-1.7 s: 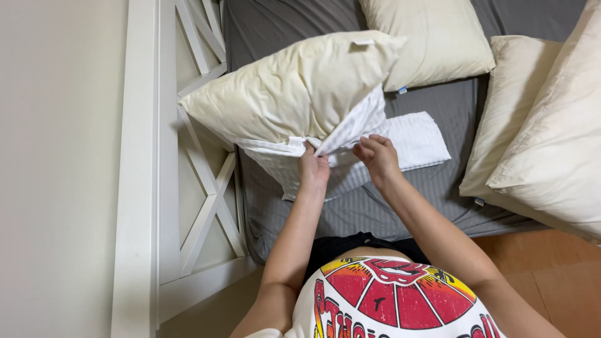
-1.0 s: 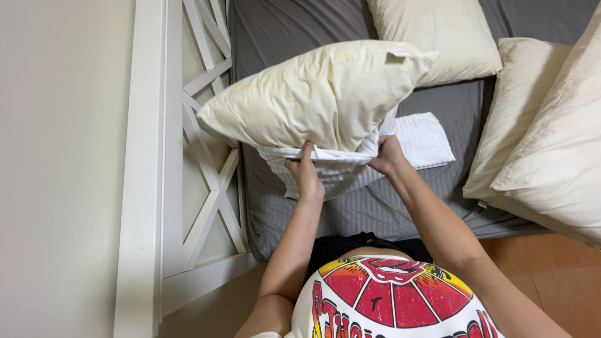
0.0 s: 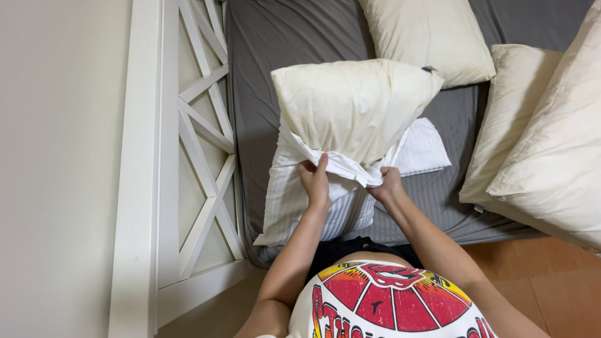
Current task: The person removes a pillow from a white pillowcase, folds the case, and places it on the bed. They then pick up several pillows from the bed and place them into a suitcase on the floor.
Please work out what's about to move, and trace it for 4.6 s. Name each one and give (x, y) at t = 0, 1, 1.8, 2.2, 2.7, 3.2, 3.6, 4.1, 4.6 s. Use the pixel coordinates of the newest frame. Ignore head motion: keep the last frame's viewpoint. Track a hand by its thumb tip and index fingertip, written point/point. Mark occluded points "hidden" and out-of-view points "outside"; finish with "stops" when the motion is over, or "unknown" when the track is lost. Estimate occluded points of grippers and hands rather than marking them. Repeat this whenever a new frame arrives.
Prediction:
cream pillow: (343, 131) (373, 121) (356, 111) (396, 101) (396, 105) (389, 105) (388, 96) (359, 96) (335, 99)
white striped pillowcase: (315, 192) (325, 192) (350, 170) (353, 164) (360, 170) (370, 173) (362, 169) (351, 167) (388, 180)
left hand: (325, 154)/(318, 154) (355, 174)/(360, 153) (322, 142)/(325, 135) (359, 153)/(364, 146) (318, 124)/(319, 110) (333, 142)/(336, 141) (338, 140)/(343, 136) (354, 150)/(357, 153) (336, 146)/(339, 141)
right hand: (379, 168)/(365, 163) (383, 114)/(422, 79) (446, 91)/(436, 83) (365, 150)/(365, 136) (367, 151)/(367, 134) (362, 180)/(346, 159) (376, 148)/(405, 144) (400, 154)/(388, 147) (380, 122)/(373, 120)

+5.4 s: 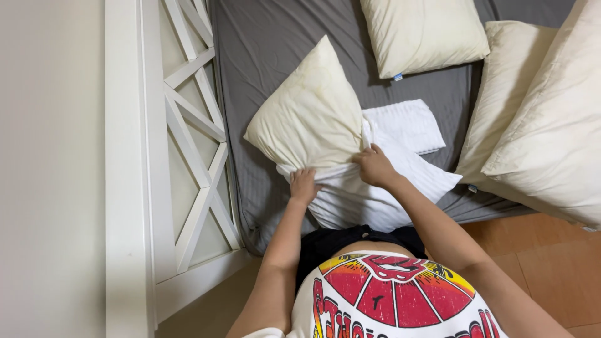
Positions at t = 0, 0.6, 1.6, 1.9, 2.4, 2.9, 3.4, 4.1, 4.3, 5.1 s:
cream pillow: (319, 131) (315, 79) (344, 124) (339, 124) (354, 122) (349, 156) (316, 176) (336, 176) (334, 188) (346, 193)
white striped pillowcase: (371, 188) (359, 172) (294, 193) (289, 192) (312, 203) (250, 169) (277, 174) (294, 133) (307, 118) (324, 119)
left hand: (323, 187)/(317, 171) (331, 124)/(342, 116) (327, 183)/(337, 174) (332, 157)/(297, 139) (316, 165)/(322, 147) (300, 146)/(305, 128) (395, 181)/(371, 170) (323, 182)/(311, 170) (285, 162)/(283, 157) (328, 173)/(333, 157)
right hand: (366, 170)/(352, 163) (374, 108)/(379, 115) (339, 201)/(338, 182) (338, 190)/(333, 173) (349, 164)/(326, 142) (367, 172)/(355, 149) (350, 168)/(363, 135) (376, 158)/(377, 159) (353, 192)/(355, 183) (371, 179)/(363, 178)

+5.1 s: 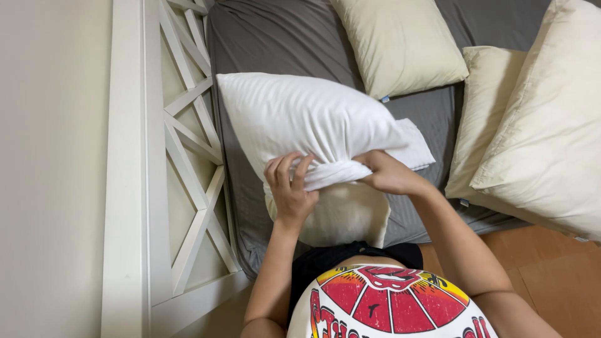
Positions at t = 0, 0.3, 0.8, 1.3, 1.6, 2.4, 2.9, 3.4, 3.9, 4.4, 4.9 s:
cream pillow: (333, 192) (326, 192) (331, 189) (331, 195) (345, 200) (339, 192) (365, 192) (354, 193) (376, 190) (361, 189) (366, 194)
white striped pillowcase: (305, 127) (301, 132) (288, 152) (277, 157) (286, 154) (327, 136) (363, 139) (357, 134) (394, 136) (374, 131) (394, 140)
left hand: (314, 175)/(316, 159) (309, 166)/(306, 158) (333, 176)/(330, 162) (328, 174)/(334, 155) (333, 176)/(344, 159) (315, 175)/(318, 170) (330, 193)/(323, 178) (320, 184)/(319, 179) (340, 188)/(329, 165) (316, 174)/(320, 180) (338, 184)/(330, 172)
right hand: (356, 178)/(349, 178) (348, 199)/(345, 179) (359, 172)/(367, 128) (357, 168)/(349, 153) (367, 183)/(358, 182) (354, 191)/(360, 156) (377, 173)/(365, 161) (360, 178)/(364, 148) (379, 173)/(378, 169) (373, 173)/(374, 158) (386, 173)/(385, 169)

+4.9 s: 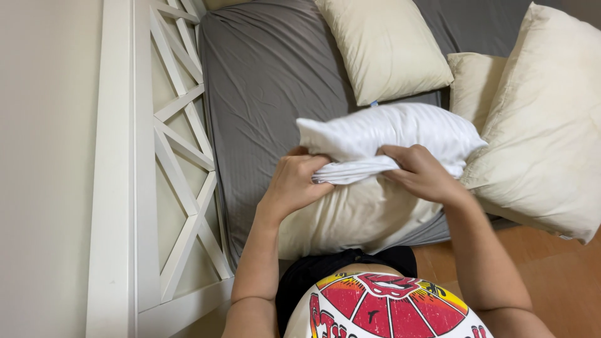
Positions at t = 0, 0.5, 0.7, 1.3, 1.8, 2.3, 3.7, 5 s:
cream pillow: (362, 192) (353, 186) (324, 192) (313, 180) (321, 152) (324, 111) (316, 142) (316, 142)
white striped pillowcase: (390, 139) (405, 131) (393, 128) (438, 122) (459, 175) (426, 154) (338, 175) (370, 184)
left hand: (335, 181)/(327, 168) (335, 147)/(343, 138) (343, 134)/(351, 124) (307, 154)/(278, 148) (301, 150)/(275, 165) (290, 210)/(268, 199) (346, 181)/(346, 171) (346, 184)/(347, 175)
right hand: (381, 171)/(380, 168) (408, 156)/(436, 118) (402, 150)/(392, 135) (523, 92)/(501, 82) (391, 156)/(400, 147) (456, 143)/(437, 132) (363, 176)/(359, 150) (406, 157)/(377, 150)

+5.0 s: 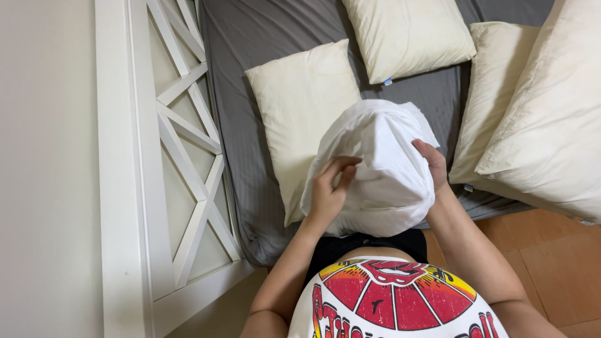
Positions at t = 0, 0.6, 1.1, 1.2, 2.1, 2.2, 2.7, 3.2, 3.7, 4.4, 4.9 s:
white striped pillowcase: (376, 169) (393, 169) (338, 189) (338, 187) (366, 189) (374, 183) (390, 169) (384, 176) (389, 186) (392, 178) (386, 182)
left hand: (351, 169)/(352, 159) (350, 170)/(355, 162) (355, 163)/(344, 159) (355, 168)/(340, 160) (373, 170)/(367, 153) (383, 184)/(372, 163) (333, 137)/(336, 143) (387, 169)/(376, 161) (363, 153)/(362, 150) (376, 171)/(370, 168) (394, 196)/(395, 192)
right hand: (415, 141)/(385, 133) (433, 130)/(410, 127) (358, 178)/(353, 157) (367, 171)/(362, 165) (384, 151)/(384, 148) (417, 140)/(422, 140) (497, 99)/(488, 106) (444, 121)/(441, 124) (454, 121)/(450, 124) (443, 135)/(441, 147) (416, 156)/(415, 161)

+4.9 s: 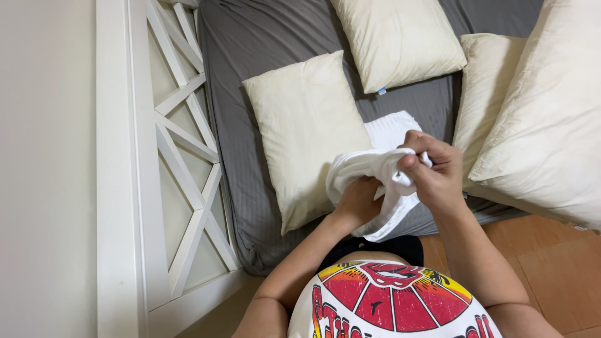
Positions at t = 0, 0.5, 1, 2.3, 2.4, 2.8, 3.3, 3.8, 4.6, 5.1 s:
white striped pillowcase: (376, 183) (364, 170) (378, 190) (343, 182) (352, 180) (372, 181) (344, 187) (354, 182) (334, 176) (368, 172)
left hand: (385, 197)/(385, 193) (386, 188)/(381, 173) (383, 186)/(385, 179) (348, 161)/(342, 155) (328, 149)/(326, 146) (363, 177)/(361, 166) (328, 147)/(333, 158) (359, 181)/(352, 169) (235, 145)/(250, 147) (364, 160)/(344, 135)
right hand: (403, 157)/(403, 162) (459, 164)/(442, 171) (432, 180)/(418, 180) (369, 167)/(364, 157) (378, 163)/(375, 153) (405, 153)/(409, 153) (371, 183)/(368, 160) (381, 152)/(371, 154) (405, 132)/(394, 132) (412, 124)/(390, 121)

